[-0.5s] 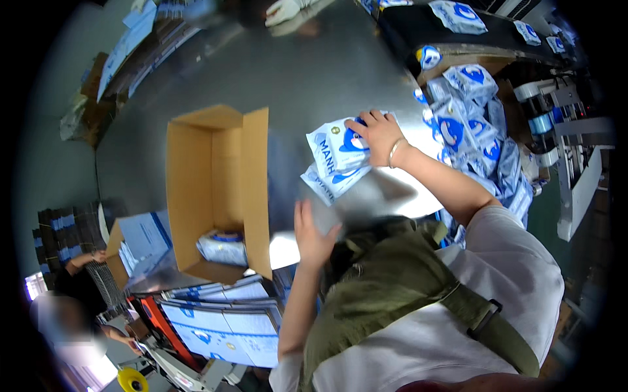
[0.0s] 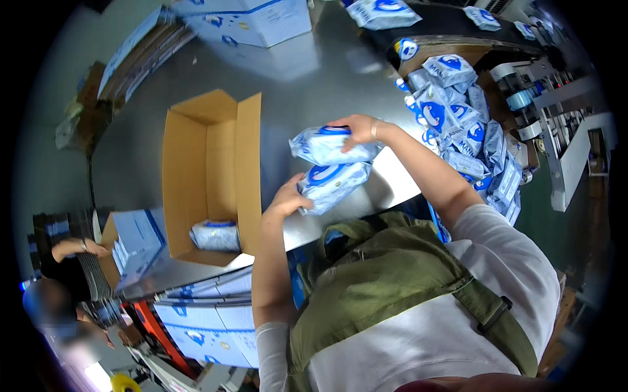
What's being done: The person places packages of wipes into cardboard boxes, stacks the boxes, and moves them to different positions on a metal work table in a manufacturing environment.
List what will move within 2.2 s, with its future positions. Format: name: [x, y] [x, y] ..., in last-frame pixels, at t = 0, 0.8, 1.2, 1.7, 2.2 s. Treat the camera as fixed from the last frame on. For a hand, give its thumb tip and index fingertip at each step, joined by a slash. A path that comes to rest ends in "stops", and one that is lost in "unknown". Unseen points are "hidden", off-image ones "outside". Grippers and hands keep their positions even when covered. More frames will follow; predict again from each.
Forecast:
blue and white wipes pack: [383, 13] [383, 13] [383, 13] [364, 31] [353, 54]
blue and white wipes pack: [482, 18] [482, 18] outside [360, 4] [350, 20]
left hand: [309, 205]/[305, 180] [332, 169]/[309, 151] [341, 173]/[323, 155] [337, 175]/[323, 156] [323, 192]/[293, 189]
right hand: [344, 152]/[329, 126] [364, 85]/[356, 66] [402, 18]/[381, 1] [362, 66]/[344, 49] [355, 83]/[340, 56]

